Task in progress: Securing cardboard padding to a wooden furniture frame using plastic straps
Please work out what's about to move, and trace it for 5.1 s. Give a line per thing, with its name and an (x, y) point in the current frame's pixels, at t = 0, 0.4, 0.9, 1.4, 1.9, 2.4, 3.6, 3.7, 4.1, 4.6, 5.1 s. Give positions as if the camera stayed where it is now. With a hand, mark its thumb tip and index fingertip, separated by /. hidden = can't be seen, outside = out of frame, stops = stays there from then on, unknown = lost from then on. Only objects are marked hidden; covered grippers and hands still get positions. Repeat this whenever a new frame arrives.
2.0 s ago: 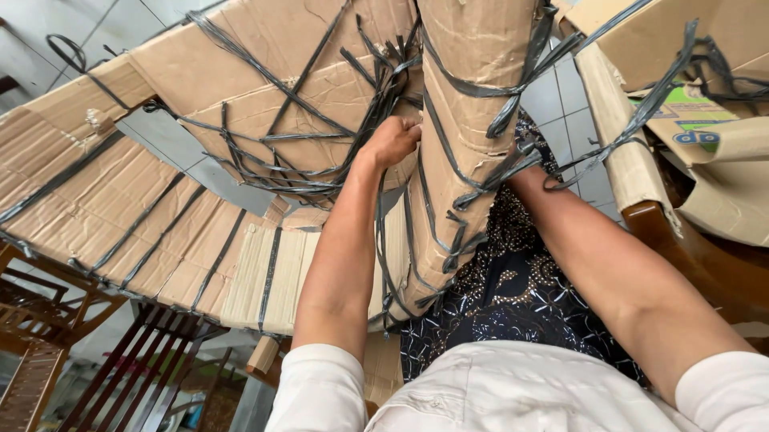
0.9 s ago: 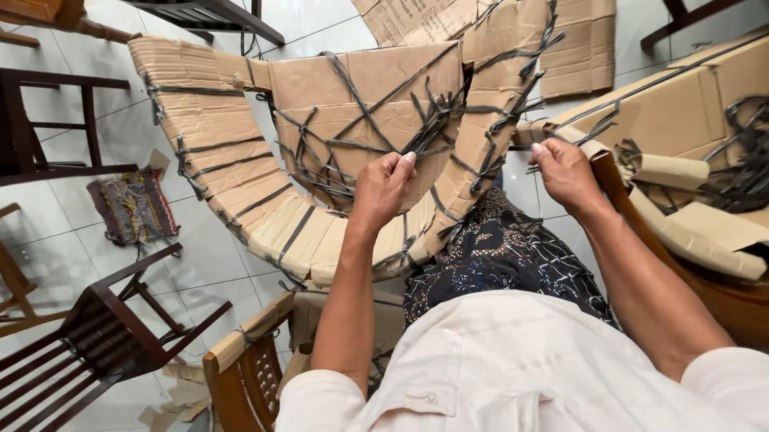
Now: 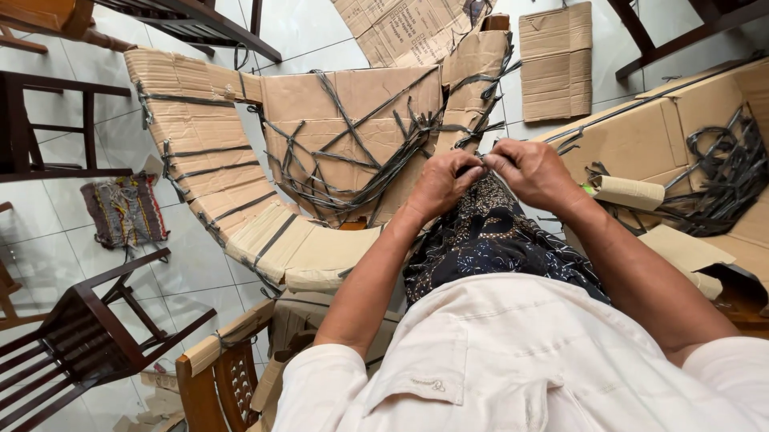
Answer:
black plastic strap: (479, 160) (469, 152) (473, 156) (466, 152) (459, 149) (460, 162) (468, 173) (471, 172) stops
left hand: (480, 171)/(483, 166) (474, 158)/(475, 155) (466, 147)/(469, 151) (460, 140)/(463, 151) (452, 139)/(449, 146) (467, 181)/(459, 172) (447, 174)/(448, 180) (445, 174)/(447, 181) (437, 179)/(435, 187) (445, 190)/(440, 202) (440, 175)/(440, 189)
right hand: (491, 155)/(491, 170) (476, 154)/(472, 153) (487, 155)/(489, 157) (475, 154)/(472, 145) (462, 165)/(465, 171) (464, 165)/(459, 166) (506, 181)/(503, 187) (519, 177)/(514, 184) (538, 178)/(535, 186) (548, 174)/(546, 183) (547, 163)/(546, 177)

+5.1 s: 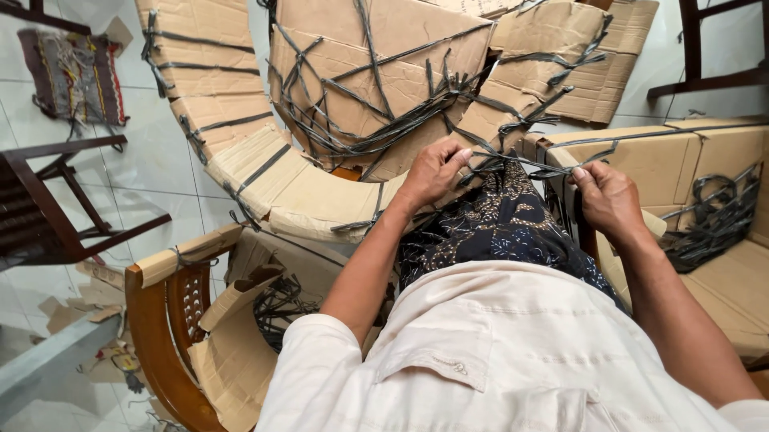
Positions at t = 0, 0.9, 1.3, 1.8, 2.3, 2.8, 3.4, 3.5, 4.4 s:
black plastic strap: (505, 157) (512, 152) (521, 164) (516, 154) (517, 151) (516, 129) (502, 134) stops
left hand: (468, 152)/(462, 166) (475, 123)/(476, 136) (483, 142)/(485, 149) (514, 177)/(515, 165) (499, 126)/(500, 138) (505, 157)/(510, 146) (503, 144)/(504, 144) (501, 141)/(505, 142) (491, 151)/(490, 115)
right hand: (577, 171)/(571, 185) (591, 156)/(584, 173) (586, 184)/(577, 193) (593, 184)/(590, 200) (597, 174)/(594, 194) (525, 103)/(520, 125) (501, 143)/(497, 137) (504, 141)/(500, 140) (503, 140)/(504, 135)

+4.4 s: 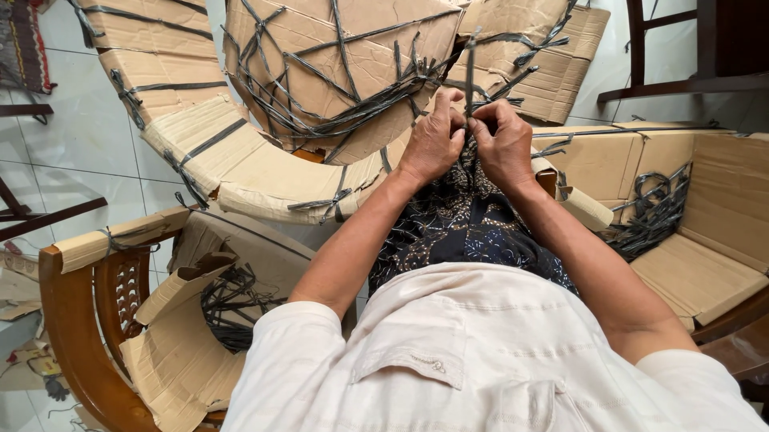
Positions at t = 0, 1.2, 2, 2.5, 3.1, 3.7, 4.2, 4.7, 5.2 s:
left hand: (461, 133)/(462, 95) (462, 130)/(460, 128) (443, 134)/(442, 135) (361, 145)/(355, 127) (252, 175)/(205, 163) (180, 130)/(135, 117) (179, 128)/(151, 125) (182, 125)/(147, 122) (180, 120)/(140, 116)
right hand: (473, 121)/(474, 115) (471, 126)/(469, 126) (491, 122)/(491, 131) (518, 142)/(518, 143) (524, 139)/(525, 143) (515, 127)/(512, 135) (347, 89)/(351, 82) (357, 120)/(357, 115) (384, 124)/(383, 118)

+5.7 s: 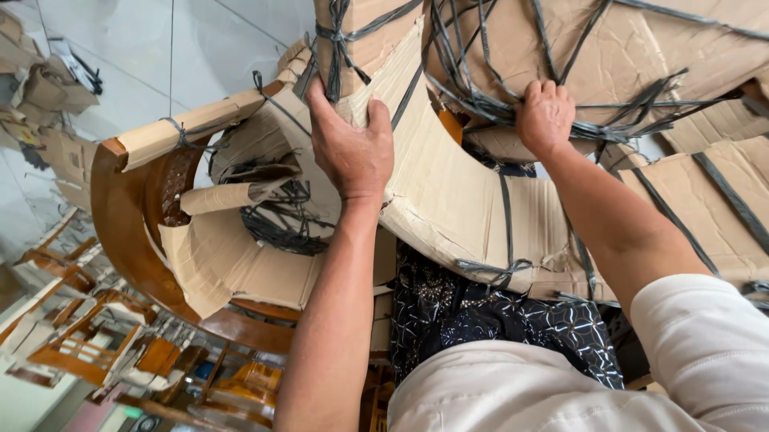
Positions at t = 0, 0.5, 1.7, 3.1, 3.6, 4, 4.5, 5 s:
black plastic strap: (541, 118) (540, 109) (664, 267) (485, 287) (494, 258) (484, 290) (528, 122) (482, 123)
left hand: (372, 101)/(320, 77) (374, 102)/(324, 76) (472, 258)/(466, 260) (405, 268)/(384, 267) (409, 197)/(384, 197) (460, 310)/(488, 297) (508, 131)/(504, 126) (468, 118)/(459, 110)
right hand: (516, 104)/(532, 95) (538, 109)/(539, 102) (708, 342)/(708, 333) (556, 331)/(536, 329) (557, 319)/(539, 317) (508, 305)/(486, 300) (483, 317)/(475, 308) (400, 289)/(401, 284)

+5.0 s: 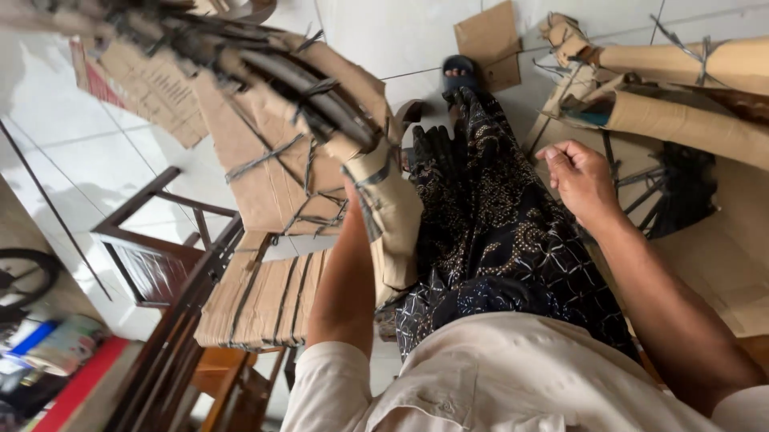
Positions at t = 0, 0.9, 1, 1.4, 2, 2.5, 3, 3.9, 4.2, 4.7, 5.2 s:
black plastic strap: (345, 196) (406, 161) (412, 160) (423, 167) (366, 241) (393, 215) (404, 203) (379, 214) (370, 207) (367, 239) (387, 219)
left hand: (369, 171)/(376, 169) (379, 192)/(376, 195) (380, 190)/(376, 192) (324, 211)/(325, 213) (423, 257)/(417, 246) (392, 225)/(389, 212) (384, 208)/(384, 200) (374, 208)/(373, 203) (365, 196)/(366, 196) (343, 227)/(339, 226) (393, 222)/(386, 219)
right hand: (552, 151)/(542, 154) (418, 173)/(413, 170) (423, 173)/(425, 169) (470, 180)/(478, 183) (396, 262)/(377, 247) (391, 220)/(393, 223) (461, 221)/(470, 218) (392, 231)/(381, 219) (390, 226)/(381, 221) (383, 238)/(382, 240) (383, 227)/(386, 229)

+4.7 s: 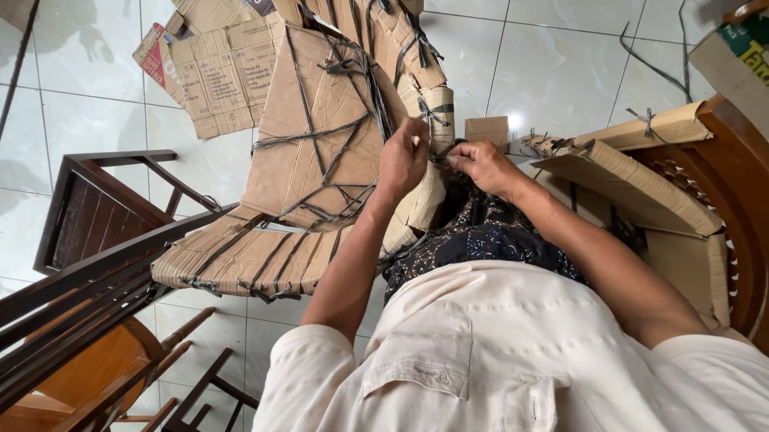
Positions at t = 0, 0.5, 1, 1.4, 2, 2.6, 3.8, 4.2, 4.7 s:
black plastic strap: (437, 156) (449, 156) (454, 158) (469, 157) (456, 145) (448, 142) (450, 148) (450, 155) (452, 157)
left hand: (423, 139)/(426, 130) (449, 165)/(442, 163) (435, 163)/(433, 169) (460, 163)/(462, 153) (459, 157)/(456, 155) (450, 153)/(440, 131) (443, 156)/(445, 138) (445, 162)/(442, 162) (433, 165)/(428, 168)
right hand: (449, 161)/(445, 166) (450, 154)/(449, 161) (486, 156)/(486, 166) (488, 151)/(487, 165) (458, 146)/(452, 151) (454, 146)/(455, 145) (453, 161)/(450, 160) (452, 153)/(451, 156) (462, 147)/(468, 152)

